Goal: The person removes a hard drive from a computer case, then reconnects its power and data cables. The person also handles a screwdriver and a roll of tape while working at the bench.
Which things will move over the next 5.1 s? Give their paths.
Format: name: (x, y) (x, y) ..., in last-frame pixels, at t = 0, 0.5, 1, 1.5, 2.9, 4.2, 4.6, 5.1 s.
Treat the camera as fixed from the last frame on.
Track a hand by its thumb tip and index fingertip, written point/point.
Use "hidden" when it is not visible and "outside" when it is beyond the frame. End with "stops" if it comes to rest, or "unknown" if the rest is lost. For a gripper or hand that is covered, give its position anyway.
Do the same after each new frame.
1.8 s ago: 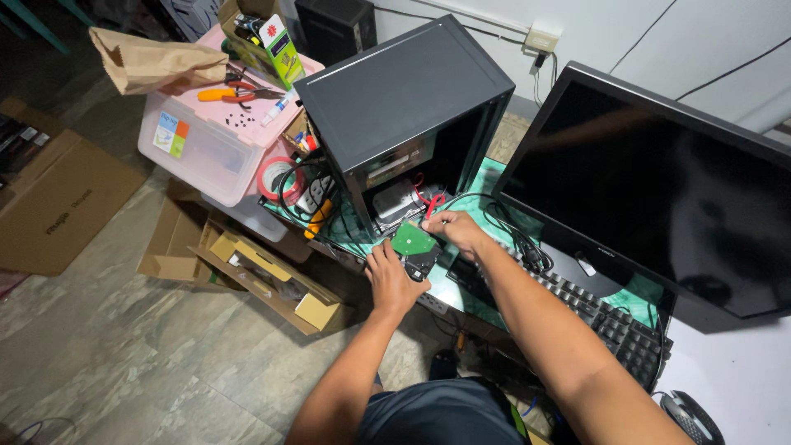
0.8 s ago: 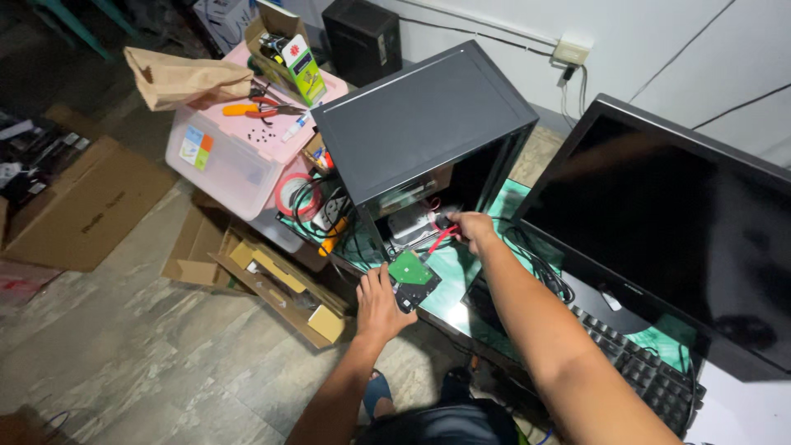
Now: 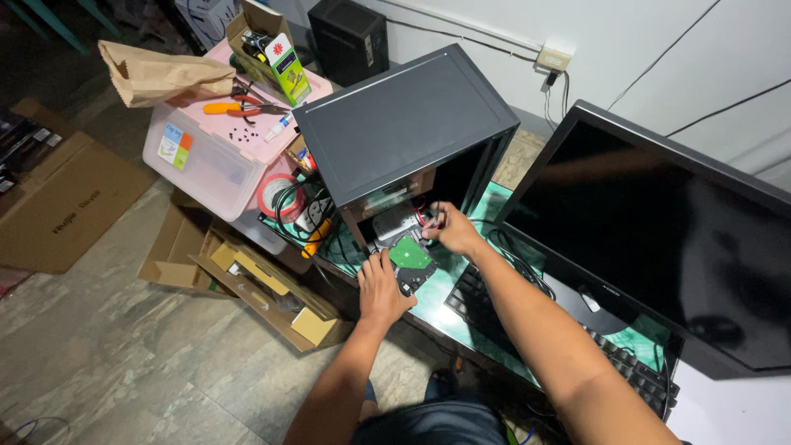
right hand: (423, 232)/(431, 206) (424, 232)/(419, 224) (425, 227)/(422, 220) (426, 225)/(422, 218) (420, 217)/(422, 216) (424, 225)/(423, 223) stops

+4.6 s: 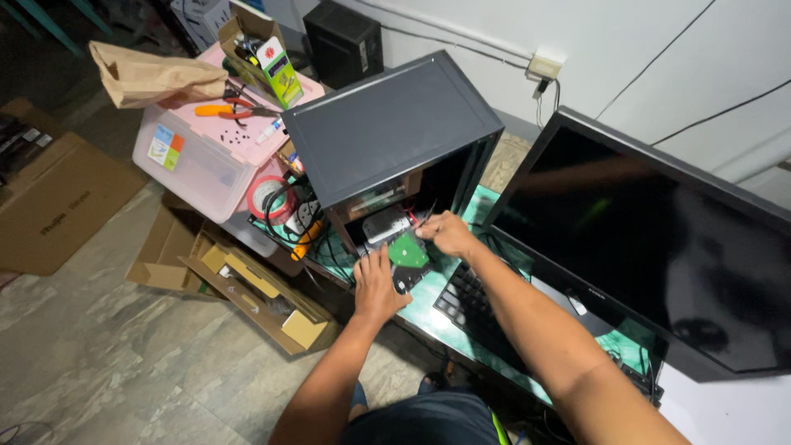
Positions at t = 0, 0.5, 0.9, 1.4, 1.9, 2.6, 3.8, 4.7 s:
hard drive with green circuit board: (409, 258) (407, 260) (409, 254) (410, 250) (406, 248) (413, 248) (422, 251) (416, 232)
left hand: (408, 295)/(382, 243) (413, 291)/(380, 246) (421, 284)/(379, 247) (430, 283)/(385, 247) (422, 279)/(383, 253) (429, 279)/(380, 237) (437, 285)/(397, 237) (412, 265)/(386, 232)
right hand: (417, 233)/(417, 231) (413, 233)/(415, 232) (445, 230)/(442, 224) (420, 225)/(421, 222) (431, 253)/(432, 240) (500, 309)/(516, 285) (478, 332)/(514, 294) (460, 316)/(490, 282)

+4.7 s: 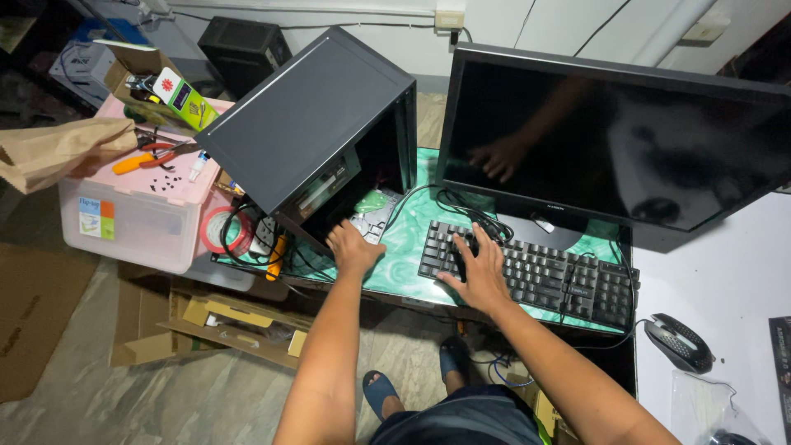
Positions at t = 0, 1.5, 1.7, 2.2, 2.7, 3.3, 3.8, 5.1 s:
hard drive with green circuit board: (373, 215) (374, 225) (375, 227) (374, 229) (378, 230) (374, 230) (385, 239) (385, 239)
small white USB flash drive: (544, 224) (544, 224) (544, 224) (544, 224) (543, 227) (535, 233) (363, 222) (292, 195)
left hand: (382, 247)/(347, 225) (392, 262)/(347, 233) (391, 262)/(348, 235) (393, 264)/(343, 227) (400, 259)/(353, 226) (409, 255)/(400, 233) (376, 213)/(382, 205) (320, 190)/(317, 177)
right hand: (440, 277)/(456, 236) (441, 287)/(454, 248) (445, 288)/(458, 249) (468, 299)/(482, 257) (527, 238)/(530, 221) (531, 231)/(537, 214) (379, 224)/(384, 205) (333, 207)/(328, 199)

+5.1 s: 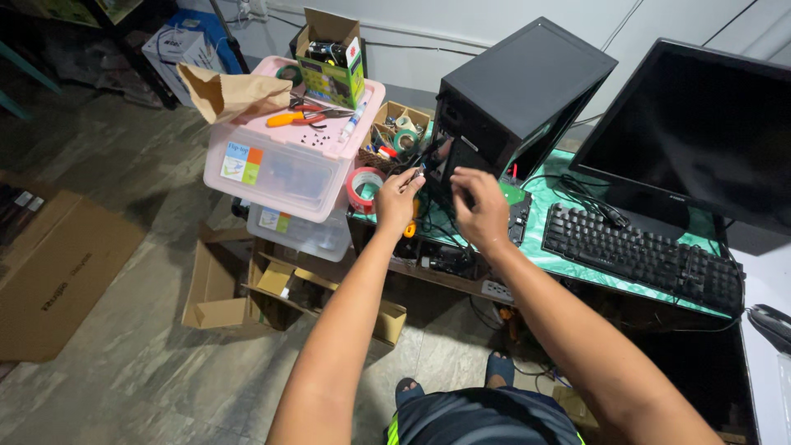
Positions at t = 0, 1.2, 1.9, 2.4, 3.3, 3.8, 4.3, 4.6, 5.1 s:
small white USB flash drive: (417, 174) (425, 153) (420, 154) (419, 155) hidden hidden hidden hidden hidden
left hand: (422, 179)/(417, 169) (429, 160)/(423, 147) (422, 159)/(419, 146) (422, 161)/(418, 146) (468, 147)/(460, 124) (542, 173)/(554, 139) (558, 202)/(572, 172) (568, 231)/(583, 203) (552, 249)/(565, 224)
right hand: (455, 188)/(455, 179) (474, 119)/(484, 102) (467, 119)/(475, 107) (464, 121)/(470, 109) (514, 143)/(512, 114) (572, 187)/(579, 153) (604, 224)/(603, 204) (623, 249)/(622, 232) (586, 287)/(587, 270)

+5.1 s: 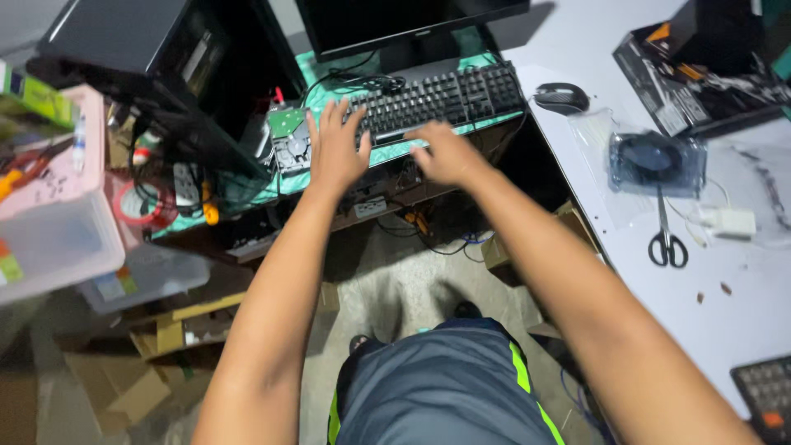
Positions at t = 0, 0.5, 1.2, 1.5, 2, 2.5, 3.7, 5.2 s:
bundled black power cord: (365, 83) (365, 83) (365, 83) (365, 83) (365, 83) (375, 106) (314, 115) (320, 133)
left hand: (366, 138)/(361, 108) (421, 189)/(421, 163) (549, 192)/(562, 165) (469, 156)/(472, 127) (343, 171)/(340, 152) (382, 143)/(372, 114) (332, 121)/(319, 115) (329, 136)/(329, 135)
right hand: (415, 153)/(409, 138) (524, 197)/(526, 181) (584, 191)/(588, 169) (488, 141)/(485, 123) (394, 122)/(395, 100) (398, 118)/(392, 103) (344, 132)/(348, 142) (340, 141)/(345, 147)

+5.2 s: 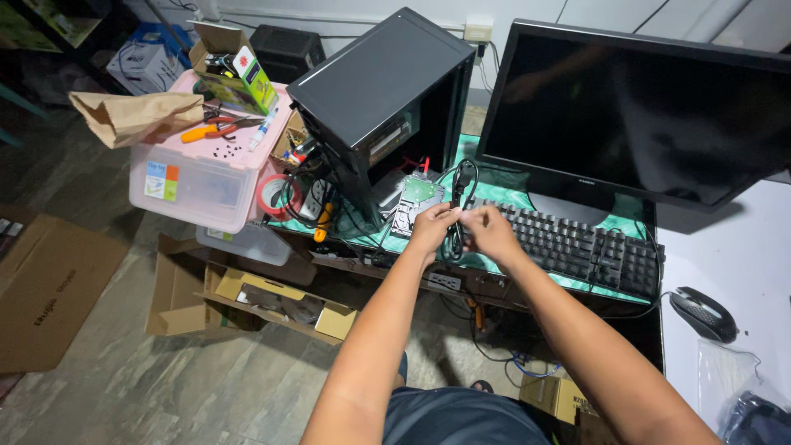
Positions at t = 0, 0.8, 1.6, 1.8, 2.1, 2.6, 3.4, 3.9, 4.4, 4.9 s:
bundled black power cord: (460, 208) (462, 211) (444, 223) (442, 223) (432, 219) (400, 225) (214, 201) (210, 204) (214, 222) (239, 212)
thin metal hand tool: hidden hidden hidden hidden hidden hidden hidden hidden (263, 129) (251, 141)
left hand: (462, 207)/(461, 202) (464, 209)/(464, 201) (453, 225)/(458, 231) (441, 227)/(443, 225) (430, 224)/(430, 218) (412, 233)/(397, 226) (214, 176)/(208, 167) (225, 191)/(224, 190) (232, 216)/(234, 218) (246, 205)/(246, 198)
right hand: (468, 214)/(469, 221) (468, 217)/(467, 224) (501, 191)/(497, 190) (487, 198)/(486, 197) (470, 191)/(471, 195) (409, 217)/(412, 209) (195, 149)/(201, 147) (263, 135)/(262, 128) (270, 128)/(275, 122) (269, 156)/(272, 149)

